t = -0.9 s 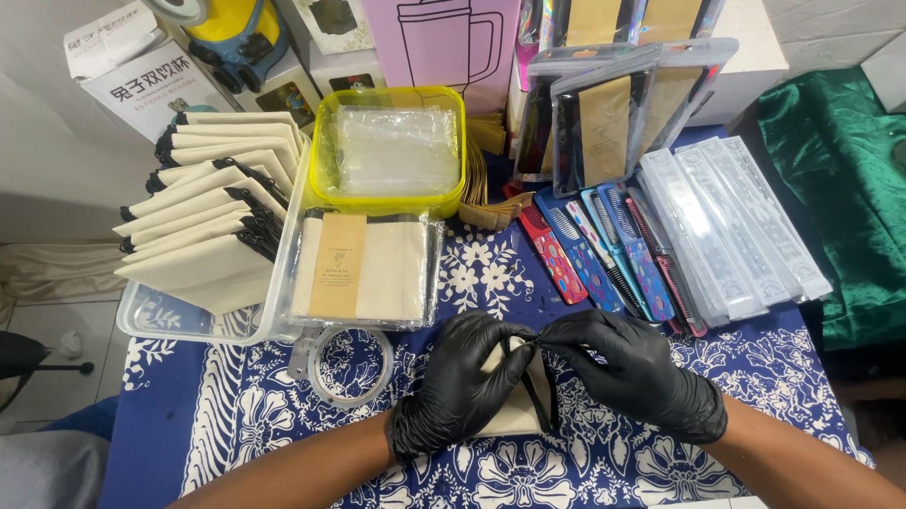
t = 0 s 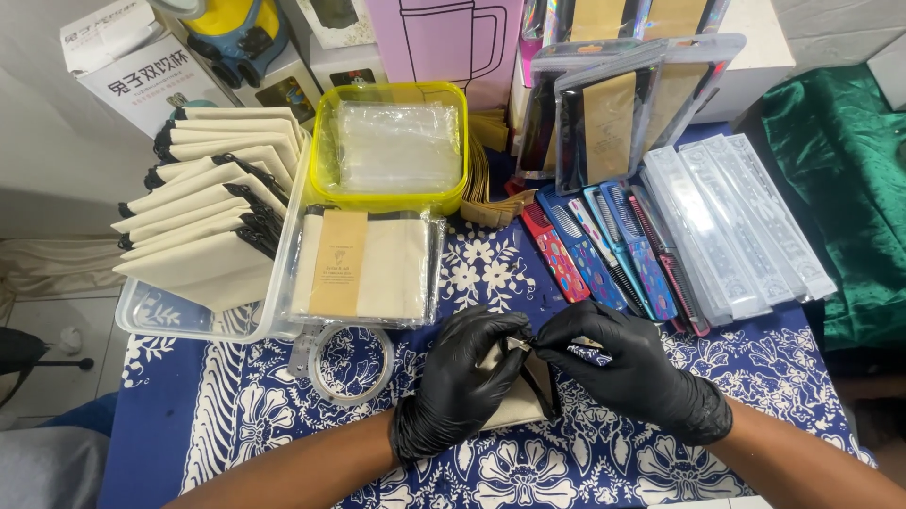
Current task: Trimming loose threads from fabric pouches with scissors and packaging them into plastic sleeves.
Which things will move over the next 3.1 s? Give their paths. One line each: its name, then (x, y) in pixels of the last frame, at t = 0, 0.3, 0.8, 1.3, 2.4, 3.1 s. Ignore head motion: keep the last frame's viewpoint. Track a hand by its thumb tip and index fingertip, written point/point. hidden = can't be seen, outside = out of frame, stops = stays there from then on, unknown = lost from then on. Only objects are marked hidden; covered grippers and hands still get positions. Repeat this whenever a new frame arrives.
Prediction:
cream fabric pouch with black zipper: (520, 386) (519, 386) (520, 387) (521, 390) (538, 340) (539, 430)
left hand: (521, 343)/(520, 322) (518, 343)/(522, 319) (510, 343)/(522, 318) (508, 351)/(523, 324) (498, 356)/(508, 341) (571, 443)/(547, 334)
right hand: (542, 356)/(543, 341) (541, 354)/(540, 339) (542, 354)/(546, 341) (551, 351)/(547, 334) (581, 337)/(573, 316) (544, 365)/(556, 383)

